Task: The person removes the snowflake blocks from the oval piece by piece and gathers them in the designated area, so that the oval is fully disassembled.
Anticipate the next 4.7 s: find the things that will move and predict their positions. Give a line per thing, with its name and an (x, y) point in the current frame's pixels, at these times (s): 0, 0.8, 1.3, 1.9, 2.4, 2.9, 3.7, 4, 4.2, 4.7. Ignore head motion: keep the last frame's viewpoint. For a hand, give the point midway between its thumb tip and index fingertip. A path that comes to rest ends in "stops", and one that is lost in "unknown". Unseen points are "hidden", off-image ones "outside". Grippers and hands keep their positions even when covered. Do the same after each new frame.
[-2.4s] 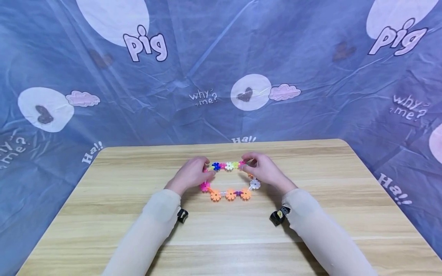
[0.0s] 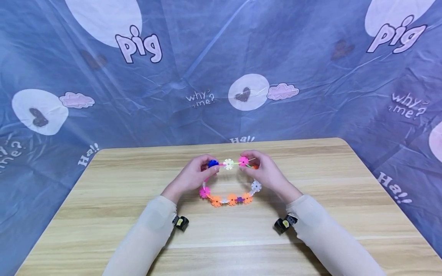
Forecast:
left hand: (222, 168) (224, 166) (228, 165) (231, 168) (234, 172) (232, 171) stops
right hand: (245, 162) (242, 165) (239, 167) (238, 167) (240, 171) stops

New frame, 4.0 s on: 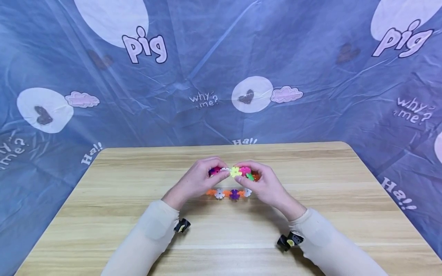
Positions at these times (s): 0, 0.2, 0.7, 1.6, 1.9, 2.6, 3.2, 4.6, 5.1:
left hand: (233, 175) (234, 176) (233, 175) (228, 164) (229, 159) (228, 154) (223, 153) (235, 171) (234, 173)

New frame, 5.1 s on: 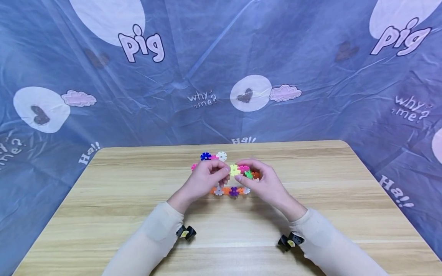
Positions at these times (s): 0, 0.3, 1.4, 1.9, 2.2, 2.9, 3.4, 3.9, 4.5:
yellow snowflake block: (234, 170) (232, 170) (230, 171) (229, 171) (227, 171) (218, 169) (210, 170) (203, 171) (189, 171)
left hand: (234, 173) (233, 172) (236, 173) (234, 174) (233, 174) (225, 170) (216, 169) (208, 173) (194, 172)

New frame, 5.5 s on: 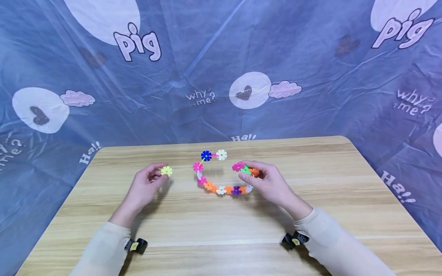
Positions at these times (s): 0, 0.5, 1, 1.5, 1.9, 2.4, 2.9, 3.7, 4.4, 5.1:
yellow snowflake block: (166, 171) (159, 171) (152, 170) (151, 172) (151, 175) (151, 176) (151, 176) hidden hidden (151, 177)
left hand: (170, 172) (161, 171) (154, 171) (153, 172) (153, 175) (153, 177) (152, 177) (157, 171) (164, 172) (169, 169)

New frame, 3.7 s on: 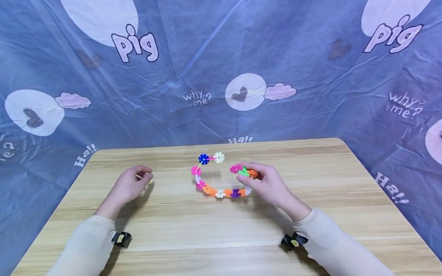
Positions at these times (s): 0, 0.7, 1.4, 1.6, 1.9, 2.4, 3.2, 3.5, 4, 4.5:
pink snowflake block: (236, 169) (237, 169) (236, 168) (235, 168) (234, 168) (230, 168) (227, 170) (225, 172) (223, 176) (220, 174)
left hand: (153, 173) (160, 175) (166, 171) (170, 172) (180, 173) (187, 174) (205, 175) (213, 176) (225, 180) (223, 178)
right hand: (242, 173) (242, 174) (242, 174) (241, 174) (240, 174) (236, 173) (233, 174) (230, 176) (228, 180) (231, 178)

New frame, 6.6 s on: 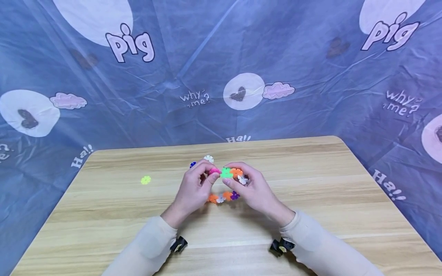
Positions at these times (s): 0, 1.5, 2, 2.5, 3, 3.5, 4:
pink snowflake block: (214, 171) (189, 171) (179, 170) (169, 166) (161, 167) (156, 170) (155, 174)
left hand: (223, 175) (193, 172) (181, 171) (170, 167) (162, 168) (156, 170) (155, 173)

